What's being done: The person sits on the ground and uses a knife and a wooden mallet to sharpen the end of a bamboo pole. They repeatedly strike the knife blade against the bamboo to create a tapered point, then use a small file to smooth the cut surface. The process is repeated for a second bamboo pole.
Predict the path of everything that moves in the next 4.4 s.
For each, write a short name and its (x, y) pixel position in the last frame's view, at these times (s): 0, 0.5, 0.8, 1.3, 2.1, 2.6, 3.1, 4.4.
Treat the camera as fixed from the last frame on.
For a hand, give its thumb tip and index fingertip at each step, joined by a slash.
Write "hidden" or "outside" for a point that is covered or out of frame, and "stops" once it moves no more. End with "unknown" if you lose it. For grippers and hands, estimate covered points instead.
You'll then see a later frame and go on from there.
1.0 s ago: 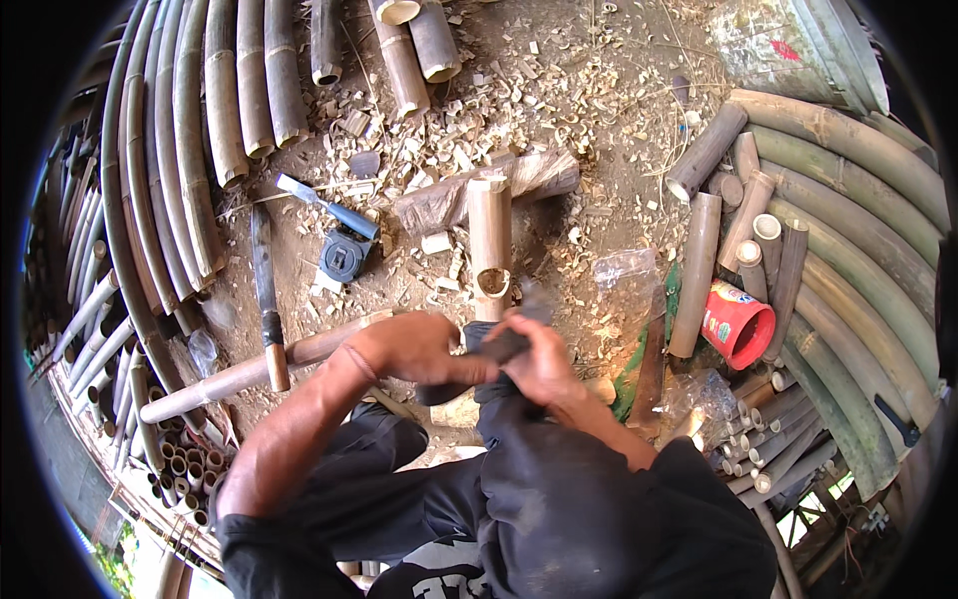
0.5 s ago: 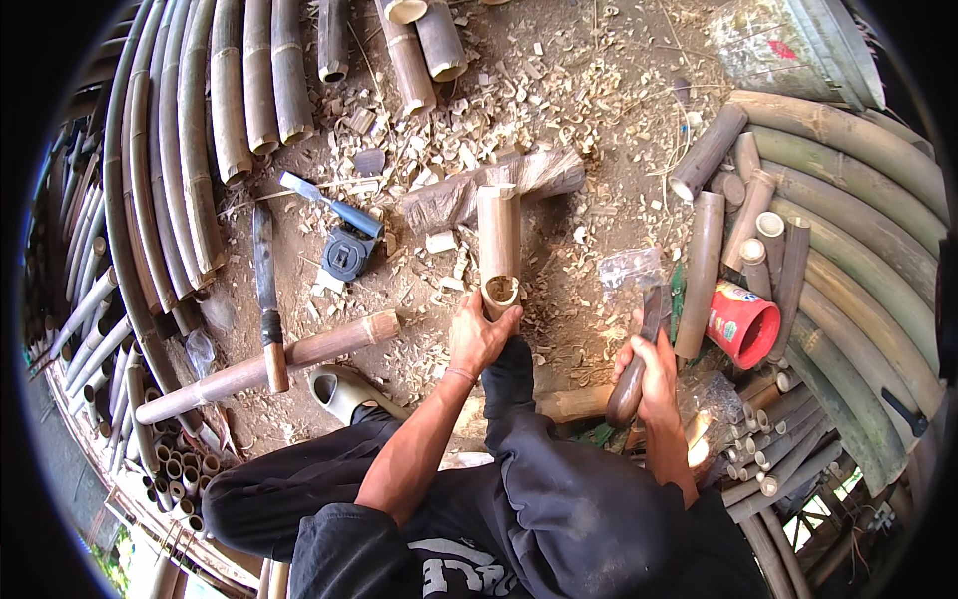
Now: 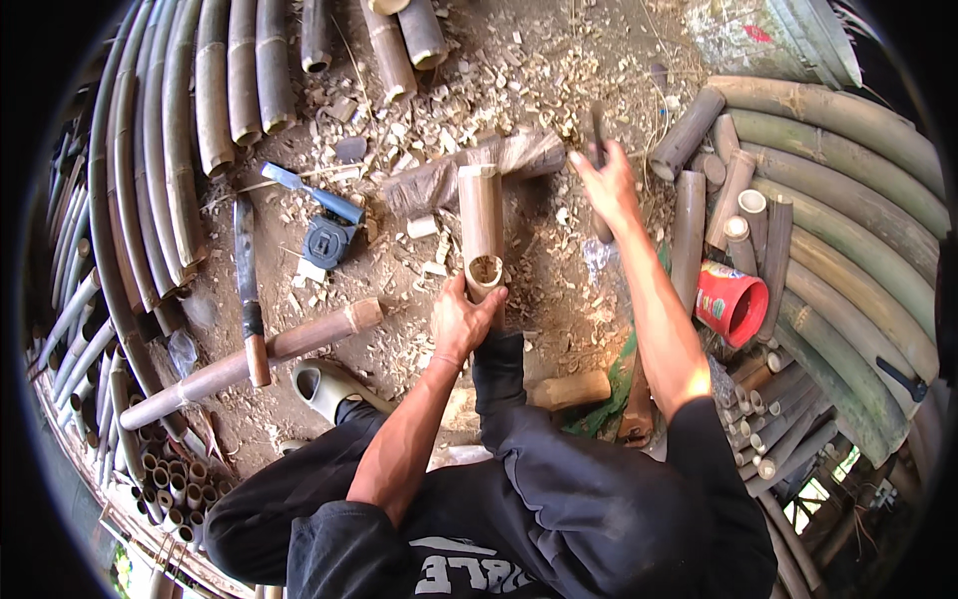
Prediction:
curved-blade knife with dark handle: (599, 172) (539, 188) (548, 192) (589, 291) (543, 320) (520, 314) (479, 323) (468, 329)
short notched bamboo tube: (481, 228) (450, 240) (452, 222) (450, 217) (459, 238) stops
worn dark wooden log block: (442, 183) (405, 199) (411, 197) stops
left hand: (502, 290)/(477, 282) (478, 297)/(451, 289) (482, 280)/(456, 274) (480, 273)/(454, 268) (508, 340)/(505, 335) (486, 300)/(510, 316) (473, 292)/(486, 299) (465, 307)/(461, 323)
right hand: (573, 154)/(595, 145) (512, 179)/(541, 161) (524, 181)/(545, 173) (574, 269)/(585, 244) (548, 335)/(528, 298) (524, 323)/(515, 313) (481, 344)/(476, 306) (458, 350)/(462, 318)

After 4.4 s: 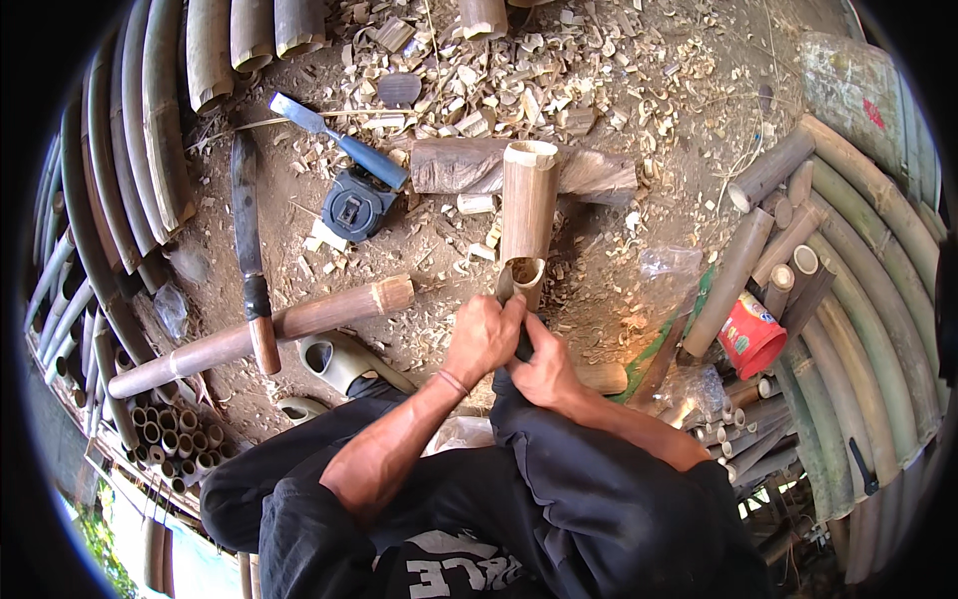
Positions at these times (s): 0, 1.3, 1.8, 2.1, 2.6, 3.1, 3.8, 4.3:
curved-blade knife with dark handle: (518, 326) (596, 301) (581, 310) (514, 346) (477, 302) (476, 310) (458, 327) (486, 333)
left hand: (522, 303)/(510, 314) (541, 280)/(565, 296) (575, 344)/(573, 309) (493, 404)/(478, 359) (437, 316)/(432, 294) (450, 330)/(441, 308) (419, 348)/(424, 323) (436, 344)/(451, 328)
right hand: (504, 348)/(513, 311) (571, 314)/(572, 286) (557, 314)/(573, 302) (513, 328)/(505, 334) (525, 273)/(501, 276) (519, 284)/(492, 285) (499, 316)/(476, 312) (519, 305)/(493, 307)

